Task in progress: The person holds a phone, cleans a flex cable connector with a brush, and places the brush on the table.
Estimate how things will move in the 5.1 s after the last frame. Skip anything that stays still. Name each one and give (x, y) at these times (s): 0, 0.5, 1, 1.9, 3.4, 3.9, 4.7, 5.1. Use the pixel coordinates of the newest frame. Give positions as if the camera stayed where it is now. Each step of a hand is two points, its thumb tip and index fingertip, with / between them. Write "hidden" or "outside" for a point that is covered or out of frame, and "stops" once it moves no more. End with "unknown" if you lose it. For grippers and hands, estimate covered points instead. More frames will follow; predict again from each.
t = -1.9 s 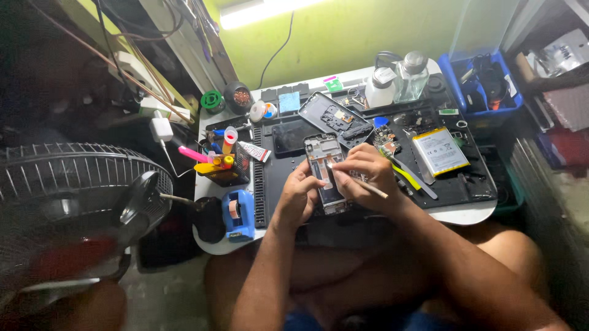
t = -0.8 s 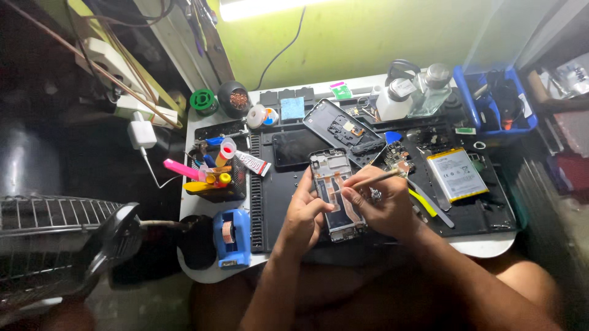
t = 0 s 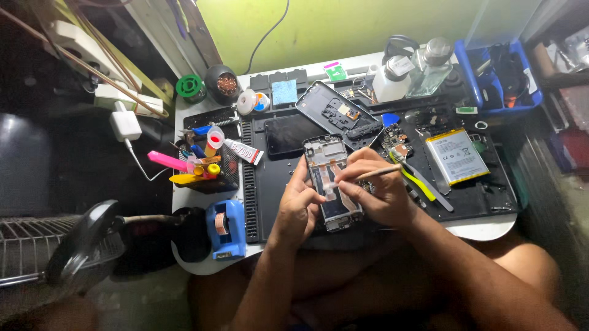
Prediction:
thin wooden-handled brush: (365, 176) (363, 180) (363, 181) (364, 180) (384, 169) (384, 175) (381, 198) (373, 185)
right hand: (340, 181)/(336, 181) (335, 186)/(332, 184) (337, 188)/(333, 185) (337, 186)/(333, 182) (359, 174)/(357, 180) (357, 183)/(358, 188) (350, 209)/(355, 214) (348, 183)/(345, 181)

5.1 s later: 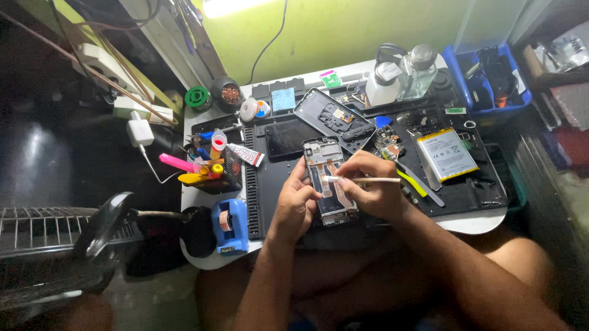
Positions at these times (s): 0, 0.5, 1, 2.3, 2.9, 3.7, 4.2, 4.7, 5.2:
thin wooden-handled brush: (363, 179) (362, 186) (357, 183) (355, 182) (355, 185) (353, 189) (359, 175) (379, 186) hidden
right hand: (340, 178)/(337, 176) (337, 189)/(337, 189) (332, 184)/(329, 182) (331, 184)/(328, 182) (333, 189)/(330, 186) (330, 190)/(327, 187) (337, 169)/(337, 166) (349, 188)/(356, 196) (381, 142)/(390, 128)

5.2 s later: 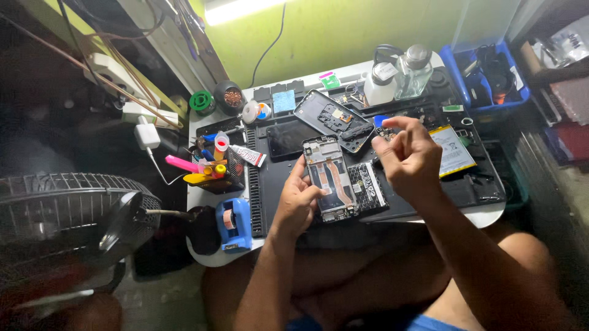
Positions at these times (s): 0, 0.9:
right hand: (378, 140)/(386, 125) (341, 179)/(343, 163)

